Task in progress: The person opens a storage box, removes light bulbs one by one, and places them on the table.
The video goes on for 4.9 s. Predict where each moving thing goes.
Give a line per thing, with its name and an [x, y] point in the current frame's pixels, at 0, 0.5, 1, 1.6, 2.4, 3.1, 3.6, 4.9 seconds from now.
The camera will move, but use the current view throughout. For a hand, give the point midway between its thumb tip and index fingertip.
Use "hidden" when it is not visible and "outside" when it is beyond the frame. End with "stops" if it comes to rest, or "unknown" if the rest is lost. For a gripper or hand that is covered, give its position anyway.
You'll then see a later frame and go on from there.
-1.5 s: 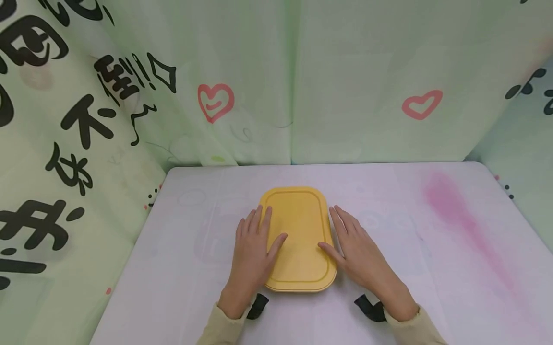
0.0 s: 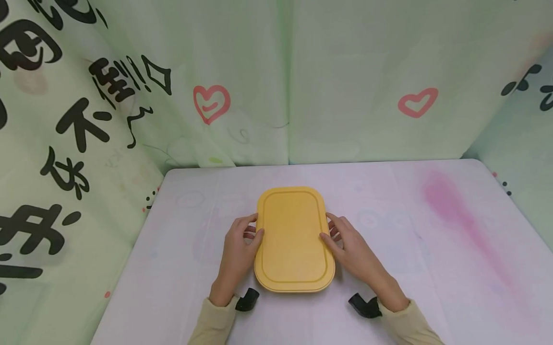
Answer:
yellow plastic box lid: [294, 239] [294, 238] [293, 238] [293, 238] [293, 235] [284, 233] [275, 232] [247, 231]
left hand: [269, 221] [268, 222] [268, 222] [268, 222] [266, 221] [258, 218] [250, 217] [224, 219]
right hand: [328, 223] [327, 224] [327, 224] [328, 228] [331, 222] [324, 223] [313, 222] [285, 221]

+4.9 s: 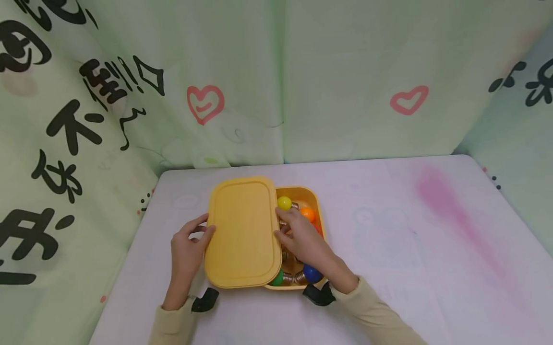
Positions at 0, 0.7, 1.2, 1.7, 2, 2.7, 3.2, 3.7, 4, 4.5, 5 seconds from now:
yellow plastic box lid: [244, 231] [228, 234] [219, 233] [213, 234] [211, 236] [209, 241] stops
left hand: [220, 219] [207, 221] [199, 222] [193, 223] [192, 225] [193, 233] [192, 235] [192, 235] [191, 237] [193, 235] [201, 234]
right hand: [282, 220] [268, 222] [258, 222] [250, 222] [247, 223] [243, 228] [243, 232] [241, 241] [237, 237] [235, 230] [246, 228]

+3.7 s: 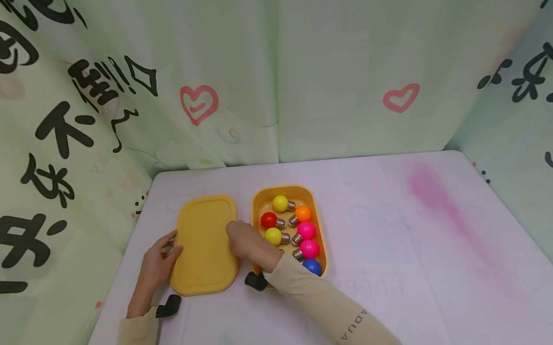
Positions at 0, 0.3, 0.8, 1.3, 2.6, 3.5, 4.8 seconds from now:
left hand: [188, 237] [187, 239] [189, 237] [198, 236] [259, 218] stops
right hand: [239, 241] [235, 237] [233, 231] [244, 228] [280, 214] [286, 205] [285, 203]

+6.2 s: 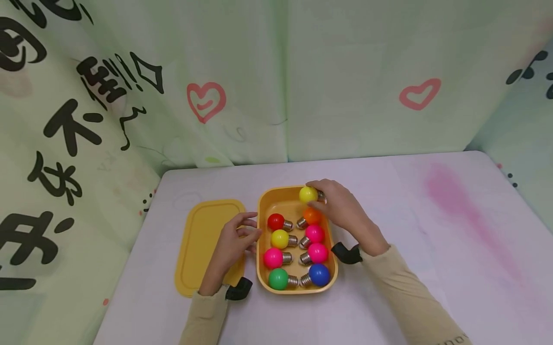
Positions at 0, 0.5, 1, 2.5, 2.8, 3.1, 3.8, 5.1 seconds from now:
yellow light bulb: [310, 195] [320, 195] [329, 190] [338, 199] stops
right hand: [315, 196] [323, 194] [332, 190] [340, 198] [341, 198] [341, 198] [334, 194] [294, 209]

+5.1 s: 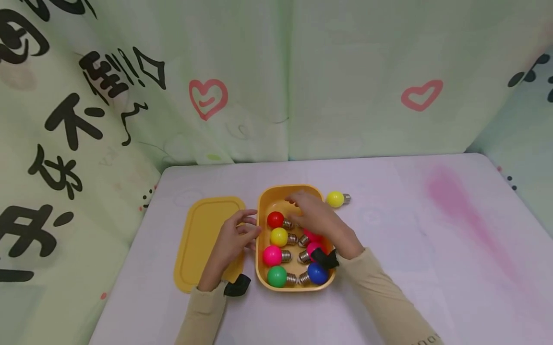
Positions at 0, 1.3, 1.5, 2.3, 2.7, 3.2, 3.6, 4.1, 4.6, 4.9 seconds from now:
red light bulb: [277, 220] [275, 220] [275, 218] [288, 211] [302, 209] [322, 206] [332, 206] [341, 207] [344, 210] [343, 212]
right hand: [293, 208] [280, 216] [280, 216] [292, 211] [307, 211] [326, 207] [337, 207] [346, 208] [347, 211] [345, 213]

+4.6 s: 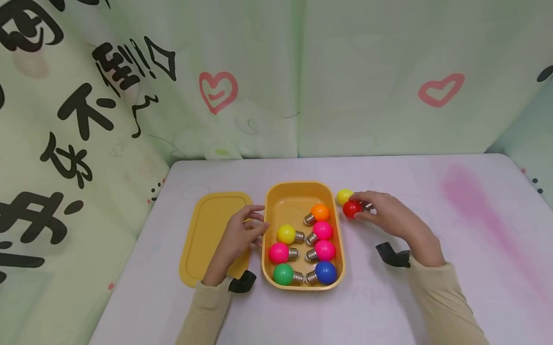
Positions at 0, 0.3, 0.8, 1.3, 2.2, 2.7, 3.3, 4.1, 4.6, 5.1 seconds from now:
yellow light bulb: [289, 235] [289, 235] [289, 235] [289, 235] [289, 235] [289, 235] [289, 235] [285, 234] [287, 232] [300, 226]
right hand: [358, 210] [356, 212] [355, 213] [357, 210] [326, 210] [309, 222] [296, 231] [291, 234] [293, 231] [306, 229]

